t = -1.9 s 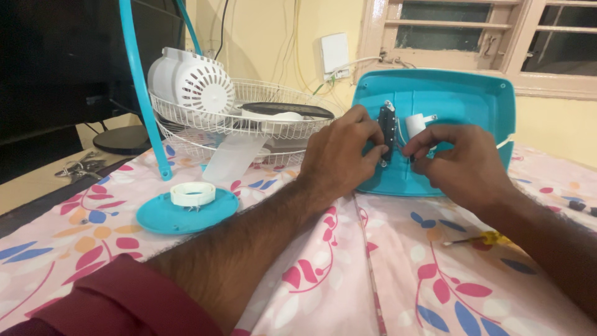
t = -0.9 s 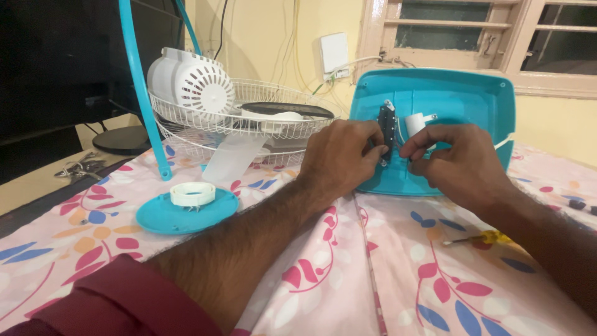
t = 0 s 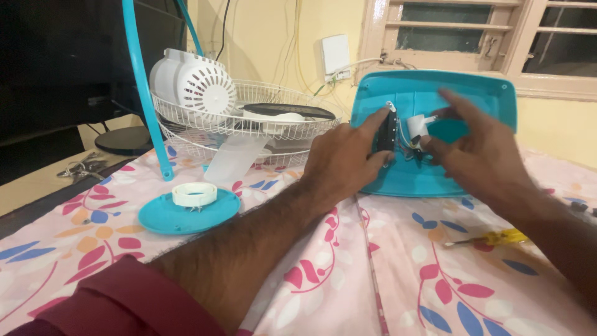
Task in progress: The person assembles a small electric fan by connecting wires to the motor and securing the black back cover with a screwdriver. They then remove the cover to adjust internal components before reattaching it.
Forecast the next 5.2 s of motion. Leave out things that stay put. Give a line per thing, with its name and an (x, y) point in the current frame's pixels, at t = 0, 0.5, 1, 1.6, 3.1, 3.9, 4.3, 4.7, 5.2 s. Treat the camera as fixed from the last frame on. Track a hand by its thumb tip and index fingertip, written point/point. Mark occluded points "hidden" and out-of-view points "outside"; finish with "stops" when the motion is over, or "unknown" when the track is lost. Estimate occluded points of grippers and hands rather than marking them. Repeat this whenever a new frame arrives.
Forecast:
black vented cover plate: (289, 111) (289, 111) (289, 111) (289, 111) (288, 111) (304, 91) (315, 70) (366, 32) (378, 27)
left hand: (391, 158)/(384, 108) (387, 160)/(356, 102) (353, 152)/(338, 138) (356, 155)/(334, 135) (337, 143)/(328, 123) (311, 110)/(324, 91) (303, 91)/(313, 77) (326, 62)/(316, 51) (319, 35)/(294, 23)
right hand: (425, 143)/(441, 93) (419, 150)/(426, 117) (415, 140)/(435, 115) (437, 154)/(442, 150) (408, 159)/(418, 156) (407, 163)/(418, 159) (407, 166)/(417, 164) (417, 164)/(416, 158) (495, 102)/(526, 85)

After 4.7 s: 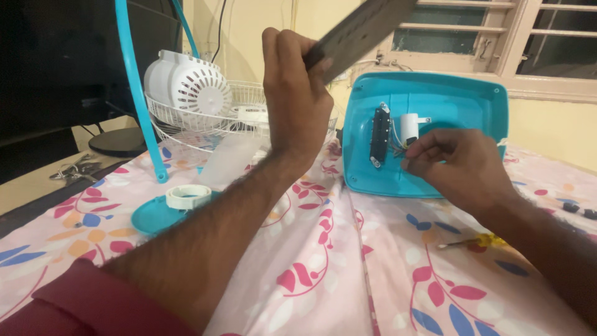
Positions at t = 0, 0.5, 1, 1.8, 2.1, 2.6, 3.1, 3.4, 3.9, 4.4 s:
black vented cover plate: (359, 33) (370, 28) (421, 96) (419, 103) (439, 134) (434, 137) (430, 134) (428, 132) (421, 137) (417, 136)
left hand: (319, 63)/(309, 52) (312, 36)/(286, 23) (340, 71)/(327, 58) (343, 77)/(329, 58) (360, 115)/(358, 82) (354, 112)/(342, 107) (360, 117)/(349, 104) (360, 120)/(347, 92) (350, 131)/(338, 97) (365, 144)/(330, 102)
right hand: (412, 165)/(411, 159) (488, 103)/(518, 86) (499, 101)/(520, 87) (495, 100)/(505, 89) (529, 101)/(537, 110) (521, 114)/(521, 126) (511, 117)/(516, 130) (511, 118)/(526, 130) (498, 122)/(505, 133) (494, 113)/(496, 120)

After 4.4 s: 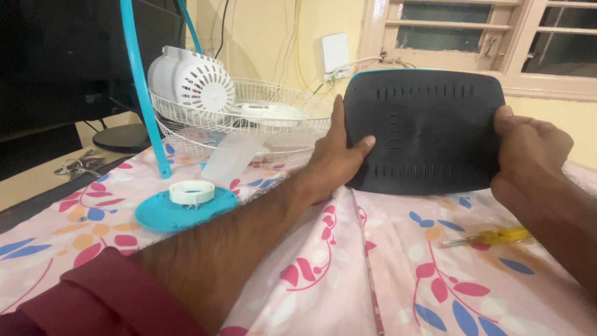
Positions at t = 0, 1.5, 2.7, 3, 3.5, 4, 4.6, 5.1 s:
black vented cover plate: (424, 132) (425, 128) (417, 123) (418, 126) (420, 128) (420, 125) (437, 130) (421, 139)
left hand: (370, 140)/(336, 97) (365, 132)/(362, 125) (375, 143)/(355, 127) (378, 147)/(353, 128) (377, 147)/(345, 130) (376, 142)/(356, 134) (376, 141)/(365, 146) (369, 140)/(365, 139)
right hand: (502, 109)/(504, 117) (503, 99)/(487, 106) (467, 130)/(466, 136) (459, 142)/(454, 160) (488, 116)/(462, 133) (479, 138)/(465, 153) (482, 134)/(479, 147) (432, 157)/(490, 99)

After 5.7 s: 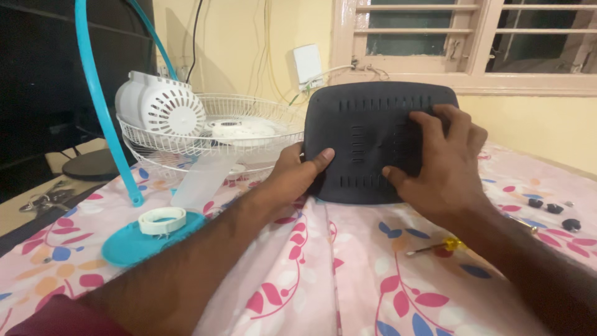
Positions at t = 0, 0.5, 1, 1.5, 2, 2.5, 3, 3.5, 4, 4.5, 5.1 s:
small screw with black rubber foot: (571, 225) (571, 225) (571, 225) (494, 180) (415, 134) (335, 87) (326, 91) stops
left hand: (332, 148)/(331, 153) (331, 155)/(327, 160) (333, 152)/(327, 157) (333, 153)/(329, 154) (330, 143)/(323, 137) (337, 143)/(324, 141) (339, 143)/(324, 141) (335, 146)/(326, 146) (335, 145)/(323, 145) (332, 143)/(321, 141) (337, 142)/(327, 139)
right hand: (389, 176)/(418, 114) (511, 167)/(517, 162) (534, 216)/(536, 213) (532, 233)/(534, 229) (363, 107)/(358, 99) (346, 87)/(344, 83) (335, 95)/(335, 88) (333, 94)/(335, 87) (333, 83)/(332, 79) (329, 96)/(322, 88) (333, 92)/(328, 85)

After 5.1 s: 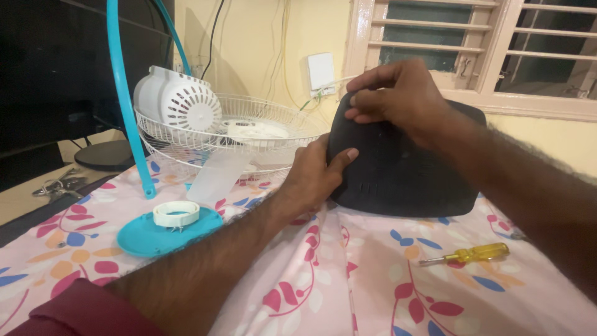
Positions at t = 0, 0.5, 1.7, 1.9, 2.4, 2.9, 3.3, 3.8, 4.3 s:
yellow-handled screwdriver: (465, 256) (465, 256) (465, 256) (460, 250) (385, 104) (383, 107) (383, 105) (380, 106) (379, 108)
left hand: (359, 148)/(347, 144) (357, 148)/(346, 146) (350, 151)/(338, 149) (350, 151)/(337, 150) (350, 150)/(335, 147) stops
right hand: (357, 98)/(352, 91) (354, 96)/(360, 87) (489, 232)/(470, 214) (450, 247)/(443, 239) (375, 107)/(381, 98) (375, 111)/(381, 103) (373, 108)/(378, 100) (371, 110)/(376, 101) (367, 111)/(371, 105)

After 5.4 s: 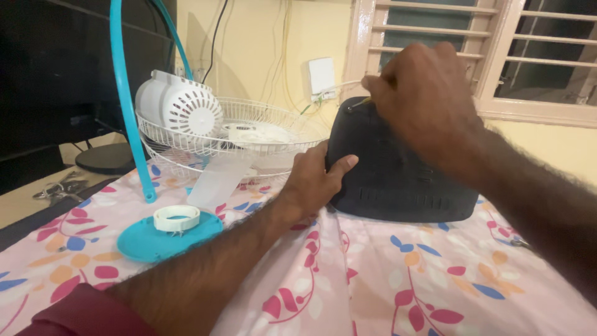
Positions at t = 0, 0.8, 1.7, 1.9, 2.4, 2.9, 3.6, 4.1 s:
yellow-handled screwdriver: (384, 95) (380, 102) (378, 102) (379, 108) (378, 96) (374, 97) (376, 108) (377, 102)
right hand: (368, 81)/(385, 90) (372, 109)/(397, 90) (364, 95)/(409, 114) (363, 108)/(398, 101) (356, 84)/(377, 89) (359, 93)/(393, 101) (363, 100)/(402, 114) (376, 108)/(380, 99)

